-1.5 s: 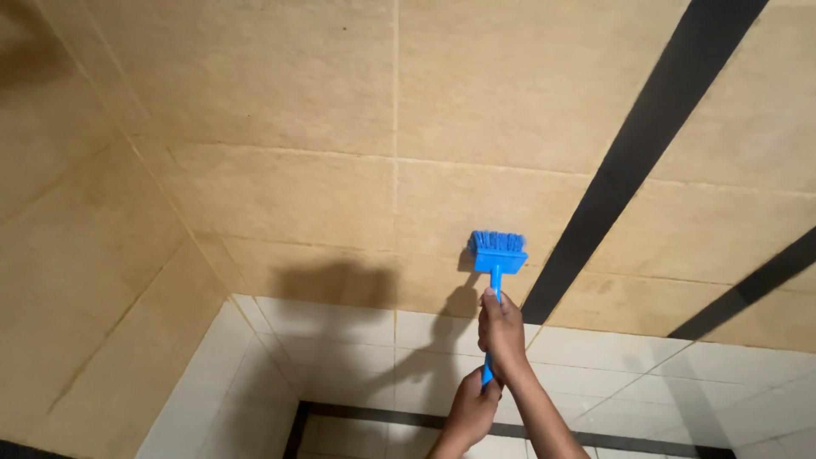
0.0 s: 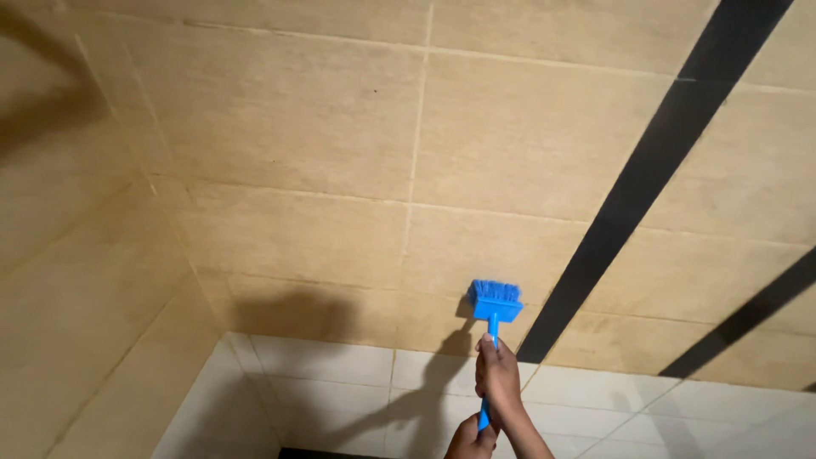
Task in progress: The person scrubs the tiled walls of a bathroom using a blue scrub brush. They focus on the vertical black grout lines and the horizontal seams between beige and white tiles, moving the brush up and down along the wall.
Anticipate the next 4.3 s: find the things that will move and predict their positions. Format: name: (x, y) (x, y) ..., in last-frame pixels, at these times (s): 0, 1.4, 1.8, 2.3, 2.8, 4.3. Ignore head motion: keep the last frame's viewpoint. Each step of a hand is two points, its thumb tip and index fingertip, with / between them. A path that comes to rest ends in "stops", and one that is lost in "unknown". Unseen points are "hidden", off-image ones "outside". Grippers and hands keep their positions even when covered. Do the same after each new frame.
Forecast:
blue scrub brush: (493, 325) (489, 280) (484, 267) (484, 263) (500, 272) (539, 292)
left hand: (493, 418)/(494, 427) (497, 380)/(500, 391) (491, 365)/(492, 378) (488, 363)/(490, 375) (501, 371)/(501, 383) (535, 398)/(535, 406)
right hand: (488, 337)/(479, 351) (483, 292)/(478, 310) (480, 277)/(472, 293) (479, 273)/(470, 289) (495, 282)/(486, 296) (534, 301)/(524, 319)

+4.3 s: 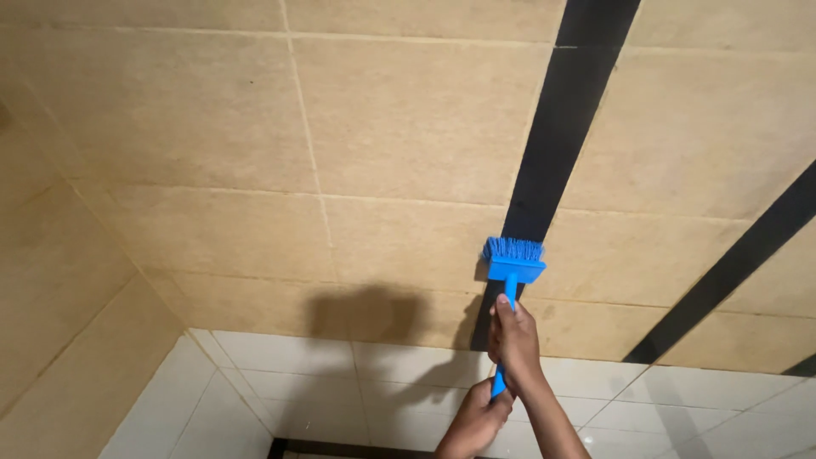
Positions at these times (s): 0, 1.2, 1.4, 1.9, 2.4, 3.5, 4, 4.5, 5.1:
blue scrub brush: (511, 287) (520, 259) (519, 269) (514, 285) (508, 307) (500, 324) (506, 331) (479, 323) (445, 310)
left hand: (511, 396)/(510, 404) (520, 371)/(523, 380) (517, 379)/(518, 391) (518, 391)/(518, 406) (511, 418)/(513, 427) (522, 423)/(523, 448) (524, 431)/(522, 454) (488, 425)/(492, 433) (448, 403)/(449, 408)
right hand: (503, 297)/(495, 316) (512, 270)/(505, 290) (511, 280)/(504, 299) (507, 295)/(500, 316) (501, 318)/(494, 338) (500, 336)/(503, 360) (508, 343)/(505, 363) (472, 332)/(469, 351) (439, 327)/(429, 327)

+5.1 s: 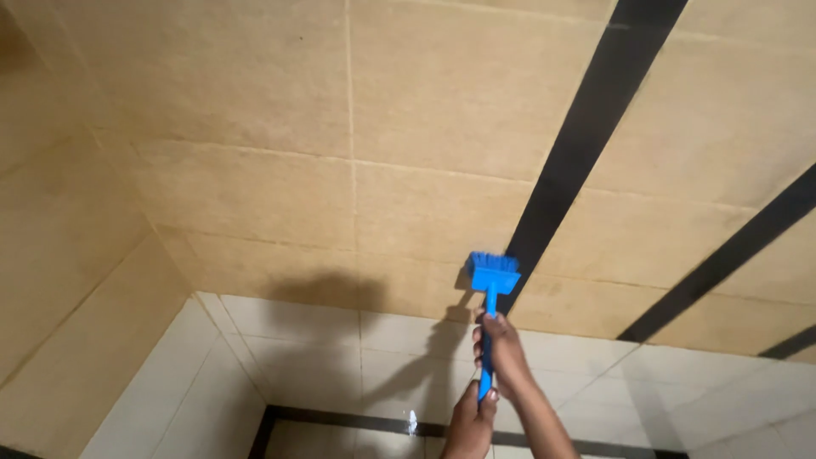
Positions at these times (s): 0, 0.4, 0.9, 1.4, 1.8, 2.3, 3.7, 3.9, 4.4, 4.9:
blue scrub brush: (491, 300) (535, 271) (517, 275) (522, 283) (538, 283) (537, 295) (592, 294) (590, 280) (576, 266) (564, 252)
left hand: (492, 392)/(491, 397) (546, 362)/(548, 373) (549, 360)/(555, 374) (543, 375)/(547, 386) (537, 375)/(548, 390) (533, 380)/(541, 392) (573, 383)/(581, 408) (578, 381)/(580, 397) (567, 361)/(571, 385) (554, 344)/(560, 368)
right hand: (488, 316)/(476, 316) (537, 296)/(528, 286) (533, 308)/(519, 314) (529, 319)/(515, 315) (549, 316)/(532, 306) (543, 325)/(529, 316) (595, 324)/(582, 306) (595, 310)/(579, 295) (581, 295)/(565, 278) (570, 280)/(553, 262)

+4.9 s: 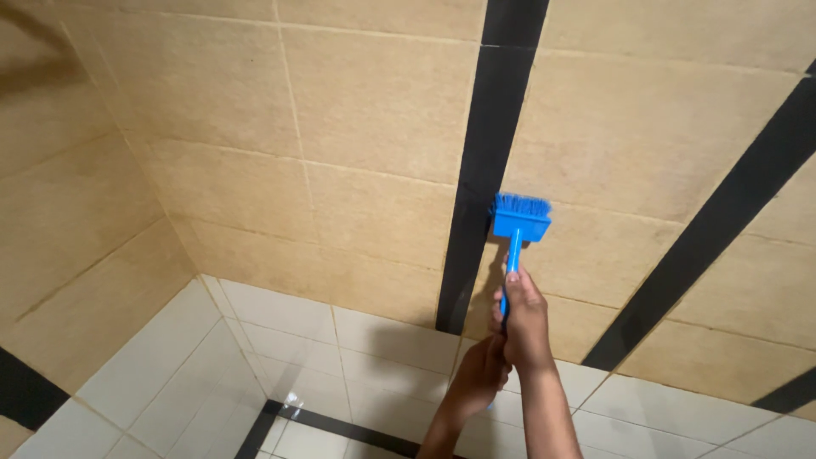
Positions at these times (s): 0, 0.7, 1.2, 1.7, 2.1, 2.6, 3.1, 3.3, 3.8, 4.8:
blue scrub brush: (515, 249) (508, 231) (513, 225) (516, 231) (509, 238) (507, 244) (502, 254) (506, 255) (515, 272) (507, 276)
left hand: (500, 339)/(505, 362) (504, 321)/(511, 343) (514, 316)/(518, 337) (514, 316)/(522, 342) (510, 324)/(518, 345) (505, 324)/(515, 350) (499, 333)/(509, 358) (503, 335)/(512, 361) (507, 352)/(515, 377) (503, 353)/(517, 379)
right hand: (513, 275)/(504, 258) (510, 257)/(500, 243) (515, 250)/(503, 236) (522, 254)/(508, 243) (511, 261)/(501, 269) (510, 265)/(497, 263) (505, 275)/(495, 275) (510, 275)/(498, 268) (517, 295)/(503, 295) (511, 299)/(494, 298)

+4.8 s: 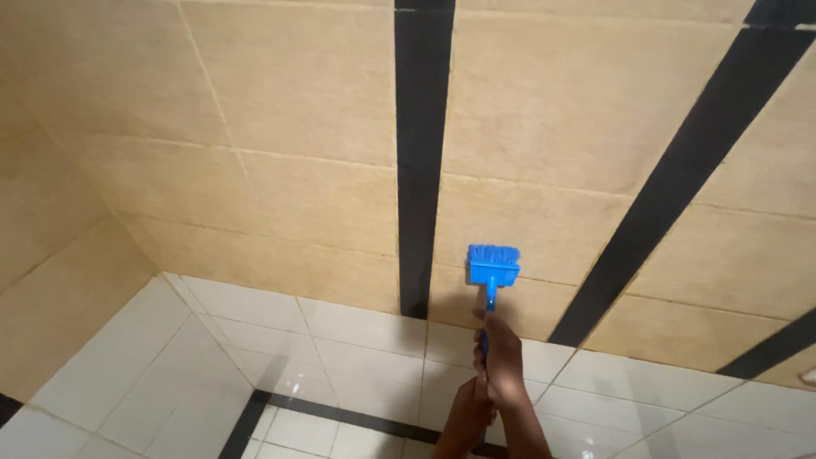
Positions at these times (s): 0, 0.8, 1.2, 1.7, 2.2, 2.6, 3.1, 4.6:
blue scrub brush: (491, 292) (515, 290) (521, 297) (515, 278) (509, 256) (500, 269) (515, 263) (532, 266)
left hand: (482, 371)/(495, 398) (494, 367)/(503, 402) (499, 376)/(508, 404) (500, 367)/(505, 390) (495, 347)/(502, 371) (499, 376)/(497, 378) (505, 355)/(509, 376) (520, 358)/(523, 376)
right hand: (492, 318)/(476, 314) (511, 319)/(498, 316) (515, 327)/(506, 325) (508, 304)/(494, 299) (500, 283)/(489, 276) (490, 295)/(477, 292) (505, 289)/(490, 287) (525, 290)/(511, 285)

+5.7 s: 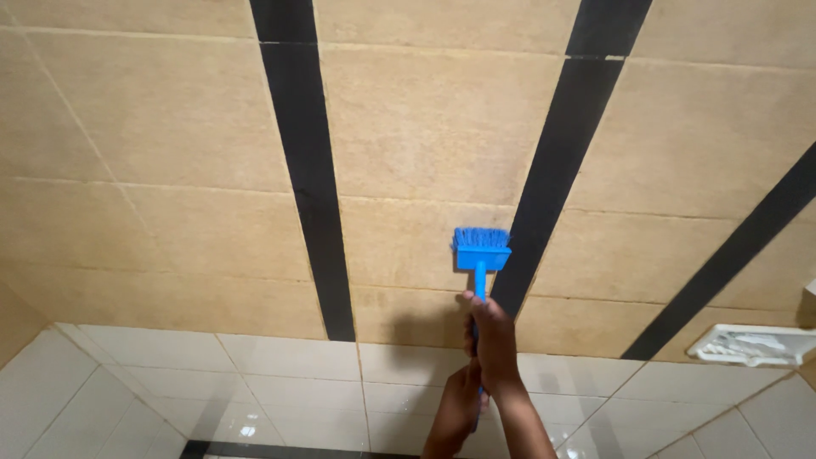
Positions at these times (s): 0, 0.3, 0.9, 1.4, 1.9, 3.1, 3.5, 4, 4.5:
blue scrub brush: (481, 277) (483, 282) (488, 292) (493, 298) (495, 300) (449, 323) (471, 324) (485, 323) (448, 318)
left hand: (474, 358)/(486, 391) (473, 364)/(486, 392) (476, 374)/(487, 400) (474, 381)/(484, 408) (479, 381)/(490, 412) (455, 406)/(473, 430) (469, 408)/(483, 436) (478, 414)/(491, 440) (443, 411)/(457, 434)
right hand: (475, 298)/(462, 303) (475, 302)/(463, 312) (482, 315)/(468, 312) (485, 321)/(472, 321) (495, 325)/(480, 326) (459, 343)/(438, 345) (475, 349)/(456, 345) (487, 348)/(471, 342) (450, 342)/(433, 339)

